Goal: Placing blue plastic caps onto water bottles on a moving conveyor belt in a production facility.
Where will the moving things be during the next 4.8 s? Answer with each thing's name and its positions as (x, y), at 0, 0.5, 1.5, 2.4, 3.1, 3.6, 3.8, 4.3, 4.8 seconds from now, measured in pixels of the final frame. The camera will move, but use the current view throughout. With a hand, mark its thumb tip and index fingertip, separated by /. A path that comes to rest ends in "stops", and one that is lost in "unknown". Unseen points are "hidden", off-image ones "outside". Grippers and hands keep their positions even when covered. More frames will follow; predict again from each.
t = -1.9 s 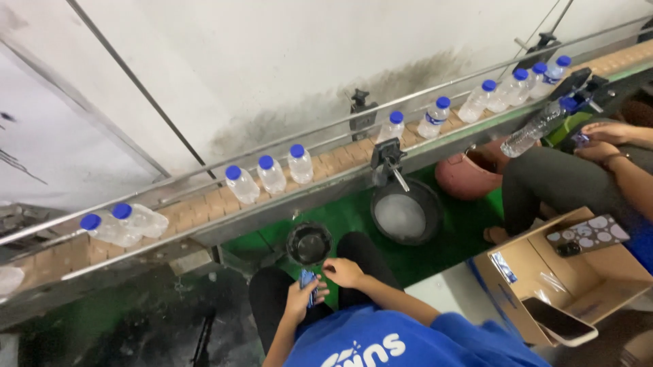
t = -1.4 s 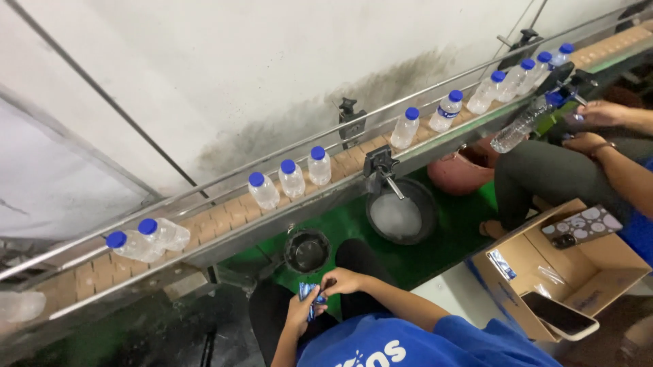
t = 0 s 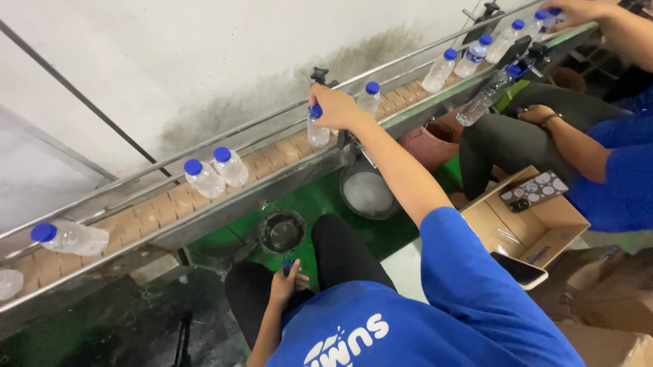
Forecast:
stack of blue label sleeves: (289, 268) (289, 269) (308, 274) (276, 248) (284, 262) (290, 267) (292, 267) (281, 275) (276, 257)
blue label sleeve: (316, 111) (343, 102) (422, 41) stops
blue label sleeve: hidden hidden hidden (272, 223) (204, 150) (252, 144) (266, 143) (447, 71) (447, 71)
blue label sleeve: hidden hidden hidden hidden hidden hidden hidden (269, 253) (257, 214)
left hand: (299, 262)/(301, 271) (299, 262)/(301, 271) (317, 267)/(319, 261) (282, 234)/(290, 235) (291, 249)/(298, 258) (295, 261)/(298, 255) (300, 259)/(304, 253) (291, 261)/(293, 258) (287, 249)/(293, 263)
right hand: (318, 121)/(314, 105) (342, 121)/(340, 99) (355, 121)/(356, 109) (288, 235)/(291, 229) (232, 161)/(221, 147) (275, 156)/(261, 141) (287, 152)/(270, 131) (292, 264)/(290, 259) (287, 219)/(289, 219)

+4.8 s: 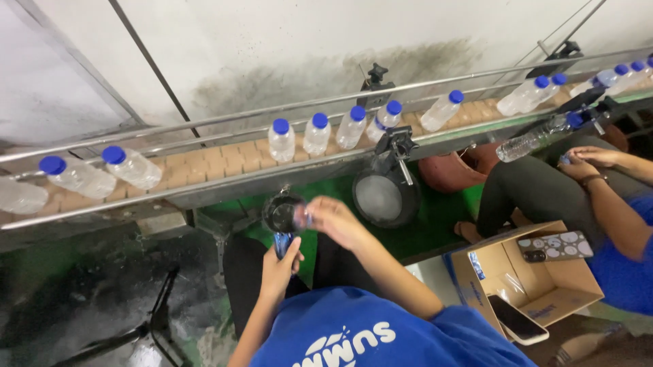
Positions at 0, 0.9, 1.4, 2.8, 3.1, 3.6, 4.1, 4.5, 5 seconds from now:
stack of blue label sleeves: (284, 245) (278, 194) (279, 194) (280, 196) (279, 196) (279, 199) (269, 189) (283, 188) (274, 177)
blue label sleeve: (302, 216) (198, 252) (217, 163) hidden (646, 115) stops
left hand: (297, 240)/(299, 256) (278, 203)/(274, 189) (276, 201)/(274, 185) (276, 204)/(274, 187) (275, 202)/(273, 190) (281, 202)/(278, 192) (281, 175)/(281, 183) (294, 168)/(295, 178) (288, 169)/(286, 176)
right hand: (307, 211)/(308, 212) (232, 153)/(234, 149) (243, 154)/(241, 138) (323, 144)/(327, 121) (299, 173)/(297, 168) (301, 173)/(296, 171) (298, 176)/(297, 173) (291, 191)/(296, 180) (294, 153)/(295, 148)

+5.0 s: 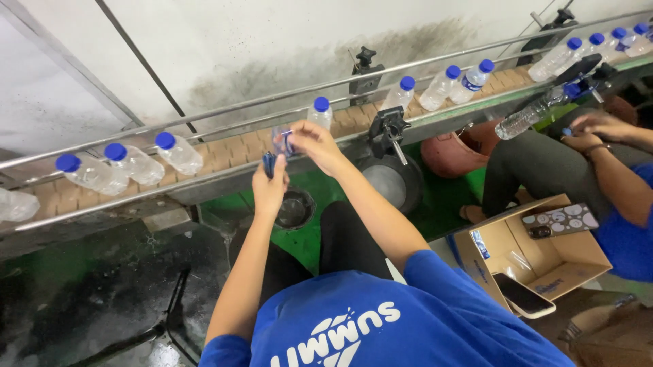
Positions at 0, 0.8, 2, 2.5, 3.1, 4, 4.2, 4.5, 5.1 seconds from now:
stack of blue label sleeves: (269, 165) (265, 168) (261, 171) (273, 213) (276, 196) (265, 156) (264, 159) (265, 167) (287, 240)
blue label sleeve: (283, 141) (273, 132) (304, 124) (454, 75) stops
blue label sleeve: hidden hidden hidden hidden (294, 187) (285, 114) (302, 124) (321, 120) (404, 106)
left hand: (282, 156)/(282, 164) (270, 166)/(266, 161) (267, 172)/(261, 163) (286, 209)/(288, 203) (290, 186)/(287, 187) (280, 159)/(271, 160) (280, 160)/(270, 163) (281, 167)/(270, 171) (295, 223)/(299, 225)
right hand: (287, 139)/(288, 134) (279, 139)/(283, 134) (320, 139)/(309, 112) (307, 213)/(306, 194) (300, 188)/(297, 183) (295, 131)/(286, 112) (314, 137)/(298, 112) (331, 135)/(318, 112) (299, 237)/(293, 219)

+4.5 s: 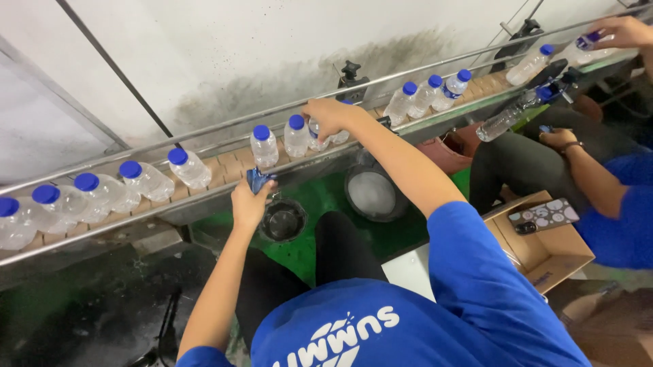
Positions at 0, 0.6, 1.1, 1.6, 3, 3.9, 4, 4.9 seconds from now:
stack of blue label sleeves: (258, 180) (286, 252) (290, 258) (277, 269) (287, 268) (315, 250) (317, 248) (320, 241)
blue label sleeve: (314, 131) (589, 36) stops
blue label sleeve: hidden hidden (284, 191) (261, 137) (601, 48) stops
blue label sleeve: hidden hidden hidden hidden (299, 211) (347, 117) (366, 110) (565, 59)
left hand: (274, 179)/(264, 184) (293, 234)/(297, 235) (291, 235)/(301, 244) (283, 250)/(290, 256) (293, 245)/(296, 250) (325, 248)/(324, 239) (326, 247)/(326, 236) (336, 232)/(334, 229)
right hand: (321, 144)/(307, 122) (299, 248)/(292, 230) (277, 196)/(280, 189) (268, 149)/(253, 126) (284, 209)/(287, 201) (313, 137)/(295, 115) (321, 137)/(303, 105) (330, 214)/(326, 199)

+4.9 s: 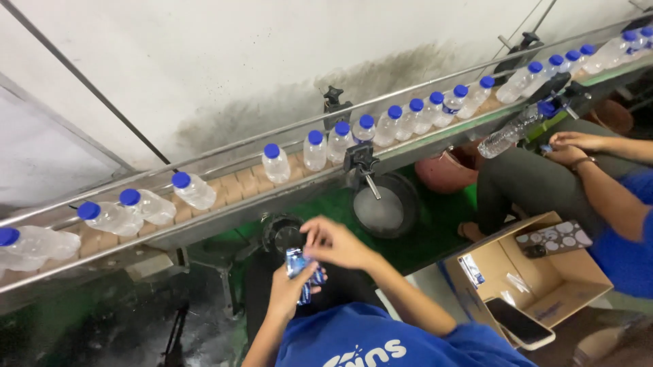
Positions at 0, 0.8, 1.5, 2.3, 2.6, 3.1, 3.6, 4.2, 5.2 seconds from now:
stack of blue label sleeves: (301, 272) (300, 286) (302, 280) (305, 273) (300, 275) stops
blue label sleeve: hidden (298, 261) (284, 171) (386, 152) stops
blue label sleeve: hidden hidden hidden hidden (305, 279) (281, 225) (273, 164) (307, 159) (428, 137)
left hand: (317, 263)/(317, 260) (307, 269)/(314, 279) (312, 270)/(314, 278) (314, 264)/(317, 264) (307, 261)/(310, 263) (310, 264)/(311, 265) (311, 264)/(311, 270) stops
right hand: (307, 247)/(303, 231) (301, 237)/(305, 234) (297, 159)/(288, 147) (315, 260)/(315, 256) (309, 272)/(311, 264) (296, 216)/(300, 213) (295, 159)/(282, 138) (329, 159)/(315, 136) (312, 261)/(312, 261)

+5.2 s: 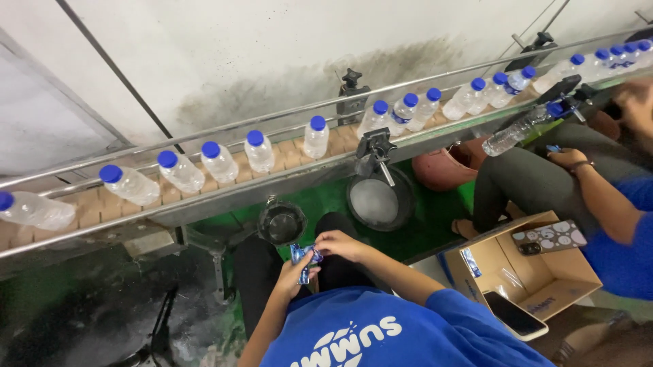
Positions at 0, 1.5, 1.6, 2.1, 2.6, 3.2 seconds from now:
blue label sleeve: (315, 256) (316, 150) (389, 126) stops
blue label sleeve: hidden hidden hidden hidden (305, 243) (228, 138)
left hand: (315, 250)/(314, 256) (317, 256)/(316, 253) (315, 258)/(315, 254) (312, 248)/(311, 251) (304, 243)/(311, 252) (294, 238)/(305, 249)
right hand: (313, 246)/(313, 246) (323, 149)/(312, 117) (316, 158)/(314, 139) (306, 249)/(306, 239) (300, 237)/(300, 232) (231, 148)/(229, 136)

